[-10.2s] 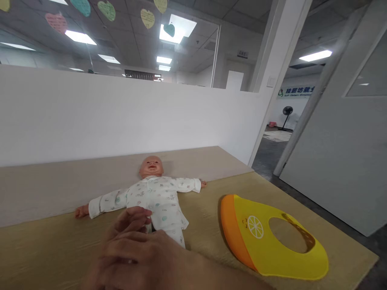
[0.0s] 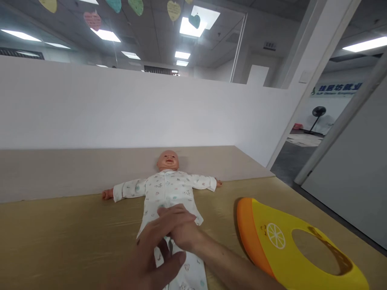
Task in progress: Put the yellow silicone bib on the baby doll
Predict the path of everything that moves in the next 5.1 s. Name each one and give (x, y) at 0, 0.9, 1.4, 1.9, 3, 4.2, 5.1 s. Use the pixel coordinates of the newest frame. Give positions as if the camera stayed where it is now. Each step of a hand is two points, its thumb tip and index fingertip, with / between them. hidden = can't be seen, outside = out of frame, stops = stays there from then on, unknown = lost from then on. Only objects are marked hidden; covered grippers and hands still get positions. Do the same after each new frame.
left hand: (175, 254)/(187, 216) (181, 242)/(189, 203) (179, 288)/(199, 228) (178, 266)/(189, 221) (170, 272)/(166, 274) (158, 252)/(157, 255) (168, 257)/(169, 254)
right hand: (161, 228)/(159, 232) (163, 211)/(167, 226) (158, 225)/(174, 244) (159, 214)/(172, 238) (152, 220)/(174, 245) (150, 216)/(168, 244) (156, 212)/(166, 236)

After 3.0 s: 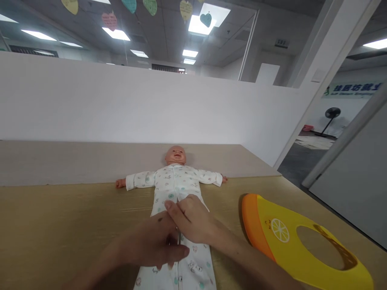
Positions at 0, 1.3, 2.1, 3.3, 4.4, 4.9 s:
left hand: (182, 248)/(179, 250) (171, 232)/(170, 235) (180, 236)/(181, 234) (156, 207)/(168, 213) (174, 200)/(178, 223) (174, 201)/(184, 211)
right hand: (167, 202)/(186, 225) (165, 199)/(180, 225) (170, 196)/(179, 218) (137, 252)/(148, 221) (169, 200)/(168, 217) (168, 200)/(174, 220)

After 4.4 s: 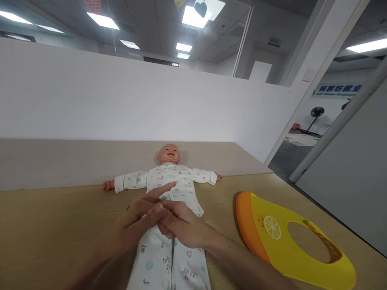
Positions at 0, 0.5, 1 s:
left hand: (166, 207)/(171, 231) (166, 208)/(177, 217) (156, 198)/(180, 203)

